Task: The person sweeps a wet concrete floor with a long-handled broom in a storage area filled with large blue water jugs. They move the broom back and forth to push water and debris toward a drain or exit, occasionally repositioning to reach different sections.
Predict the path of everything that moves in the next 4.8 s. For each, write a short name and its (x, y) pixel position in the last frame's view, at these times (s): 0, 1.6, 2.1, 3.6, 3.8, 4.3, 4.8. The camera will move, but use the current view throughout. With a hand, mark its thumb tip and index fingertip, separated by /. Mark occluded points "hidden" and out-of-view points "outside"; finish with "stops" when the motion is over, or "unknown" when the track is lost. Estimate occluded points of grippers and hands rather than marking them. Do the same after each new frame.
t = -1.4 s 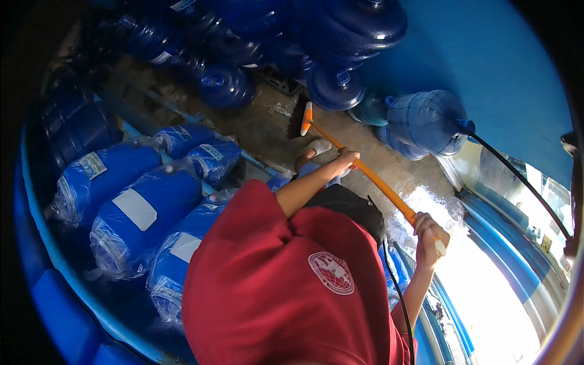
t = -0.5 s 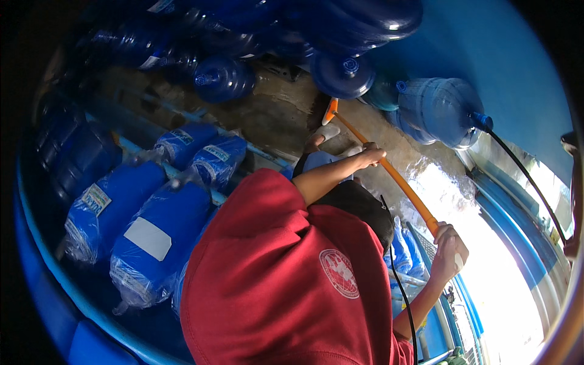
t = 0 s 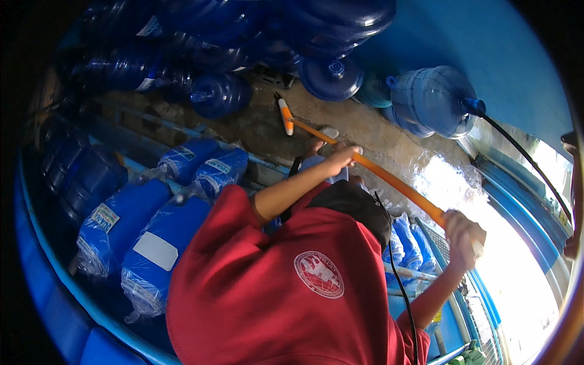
orange long-handled broom: (365, 162) (393, 182) (405, 188) (343, 168) (336, 162) (393, 166) (394, 170)
left hand: (358, 149)/(355, 157) (367, 154)/(363, 155) (387, 163)/(381, 170) (337, 143)/(337, 149) (324, 137)/(323, 146) (387, 142)/(382, 151) (370, 158)/(373, 148)
right hand: (462, 234)/(457, 245) (439, 231)/(429, 233) (464, 255)/(458, 264) (423, 288)/(430, 282) (426, 237)/(424, 245) (456, 250)/(448, 261) (433, 255)/(439, 261)

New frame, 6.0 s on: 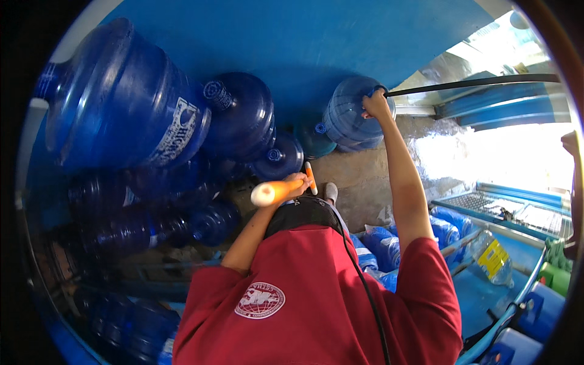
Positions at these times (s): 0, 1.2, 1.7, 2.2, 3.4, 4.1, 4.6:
orange long-handled broom: (292, 185) (269, 184) (260, 198) (258, 199) (330, 224) (342, 221) (314, 216)
left hand: (309, 181)/(306, 185) (289, 181)/(287, 185) (278, 190)/(278, 194) (280, 189)/(279, 193) (324, 219)/(324, 219) (343, 214)/(338, 210) (320, 221)/(316, 215)
right hand: (365, 97)/(378, 93) (367, 104)/(380, 102) (369, 100)/(379, 98) (369, 99)/(378, 99) (424, 293)/(392, 303) (361, 276)/(349, 286) (280, 255)/(287, 272)

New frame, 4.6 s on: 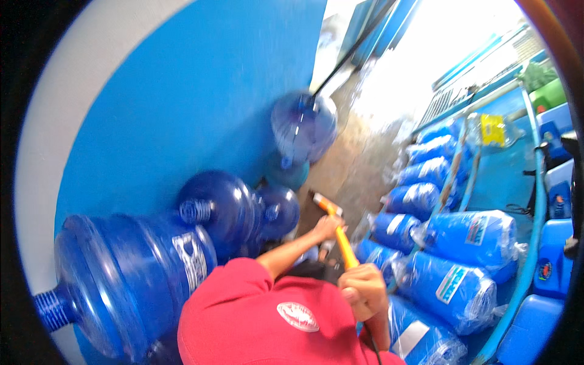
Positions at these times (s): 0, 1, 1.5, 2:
orange long-handled broom: (340, 235) (340, 247) (338, 234) (336, 273)
left hand: (347, 230)/(340, 228) (301, 116)/(300, 97) (323, 223)/(326, 218) (339, 251)/(332, 258)
right hand: (344, 290)/(358, 295) (347, 282)/(352, 293) (361, 286)/(358, 298) (345, 352)/(359, 343)

